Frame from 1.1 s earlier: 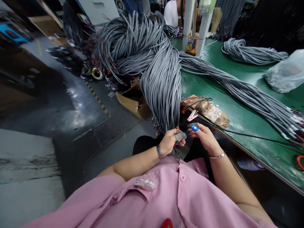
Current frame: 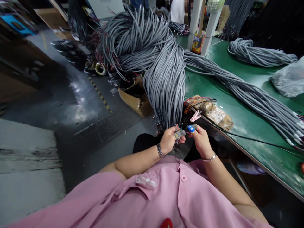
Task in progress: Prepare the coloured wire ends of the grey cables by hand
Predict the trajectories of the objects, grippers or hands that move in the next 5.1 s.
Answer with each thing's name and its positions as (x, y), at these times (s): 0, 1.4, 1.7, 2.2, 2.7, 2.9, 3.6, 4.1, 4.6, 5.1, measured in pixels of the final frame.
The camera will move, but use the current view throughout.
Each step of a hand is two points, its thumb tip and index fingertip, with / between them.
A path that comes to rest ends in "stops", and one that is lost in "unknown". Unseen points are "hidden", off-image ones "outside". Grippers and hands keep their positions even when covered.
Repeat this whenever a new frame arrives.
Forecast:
grey cable with coloured wire ends: (181, 132) (186, 127) (184, 128) (186, 127) (184, 129) stops
left hand: (184, 131)/(183, 134) (190, 127)/(189, 130) (189, 128)/(188, 132) (191, 126)/(190, 130) (189, 129)/(187, 132) (188, 126)/(187, 129) (189, 124)/(187, 128) (186, 127)/(185, 130) (187, 124)/(186, 126) (186, 126)/(186, 129)
right hand: (189, 128)/(189, 131) (205, 114)/(195, 118) (202, 114)/(196, 116) (203, 113)/(196, 116) (204, 114)/(197, 116) (202, 115)/(196, 116) (202, 113)/(197, 116) (204, 114)/(196, 117) (203, 113)/(195, 116) (205, 115)/(194, 117)

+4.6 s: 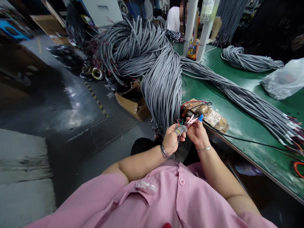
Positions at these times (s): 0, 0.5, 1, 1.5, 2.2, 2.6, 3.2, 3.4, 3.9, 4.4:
grey cable with coloured wire ends: (181, 129) (180, 130) (179, 129) (180, 129) (180, 129) (179, 129) (181, 130) (181, 129) (173, 149) hidden
left hand: (184, 127)/(184, 129) (184, 129)/(183, 132) (182, 128)/(181, 130) (183, 127)/(182, 129) (183, 127)/(182, 130) (183, 126)/(181, 130) (185, 129)/(183, 129) (185, 130)/(183, 129) (176, 153)/(172, 149) (173, 127)/(168, 128)
right hand: (199, 116)/(192, 119) (201, 118)/(191, 120) (199, 117)/(192, 120) (196, 118)/(193, 118) (199, 117)/(193, 119) (198, 118)/(192, 120) (197, 117)/(193, 118) (199, 117)/(193, 119) (201, 132)/(197, 132) (244, 115)/(241, 118)

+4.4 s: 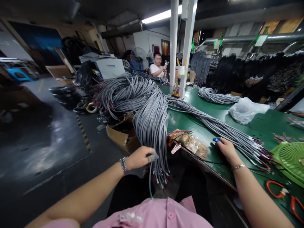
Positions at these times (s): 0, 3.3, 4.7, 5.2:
left hand: (157, 157)/(153, 159) (134, 116)/(130, 115) (145, 158)/(151, 152) unknown
right hand: (216, 139)/(215, 142) (208, 143)/(207, 142) unknown

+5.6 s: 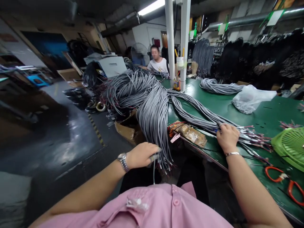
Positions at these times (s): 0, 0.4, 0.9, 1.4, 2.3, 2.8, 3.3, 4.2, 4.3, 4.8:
bunch of grey cables with white sleeves: (228, 130) (234, 130) (223, 126) (177, 91) (133, 137) (106, 165) (114, 174) (122, 163) (131, 163) (138, 176)
right hand: (219, 130)/(219, 126) (225, 127)/(226, 122) (219, 131)/(218, 126) (219, 130)/(225, 118) (226, 129)/(231, 130) (223, 129)/(231, 129) (163, 168)/(162, 158) (175, 169)/(175, 173) (170, 170)/(172, 175) (156, 167)/(154, 163)

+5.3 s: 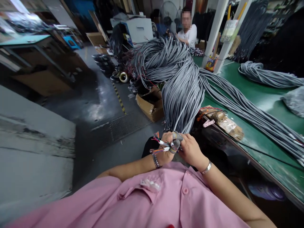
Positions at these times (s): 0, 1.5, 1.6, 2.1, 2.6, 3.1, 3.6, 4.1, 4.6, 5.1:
bunch of grey cables with white sleeves: (169, 146) (178, 153) (172, 155) (159, 143) (167, 133) (177, 129) (192, 144) (191, 144) (188, 136) (184, 133)
left hand: (180, 142)/(181, 141) (186, 159)/(186, 152) (187, 155)/(183, 155) unknown
right hand: (180, 148)/(175, 139) (179, 148)/(176, 138) (185, 143)/(180, 133) (186, 131)/(182, 129) (202, 120)/(199, 115) (187, 137)/(184, 135) unknown

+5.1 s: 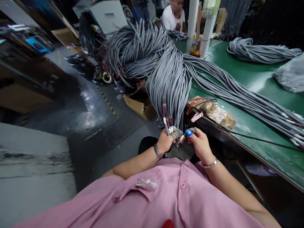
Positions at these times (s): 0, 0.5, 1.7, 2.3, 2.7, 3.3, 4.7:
bunch of grey cables with white sleeves: (172, 132) (172, 131) (178, 124) (180, 123) (180, 124) (179, 124) (179, 127)
left hand: (182, 132)/(181, 136) (182, 131)/(182, 136) (187, 126)/(185, 129) (187, 126)/(186, 129) (187, 127)/(186, 129) (187, 126)/(187, 128) (189, 127)/(188, 131)
right hand: (187, 131)/(187, 133) (185, 131)/(186, 133) (202, 114)/(194, 118) (200, 115)/(197, 117) (206, 114)/(195, 118) (203, 114)/(194, 118) (204, 113)/(197, 117)

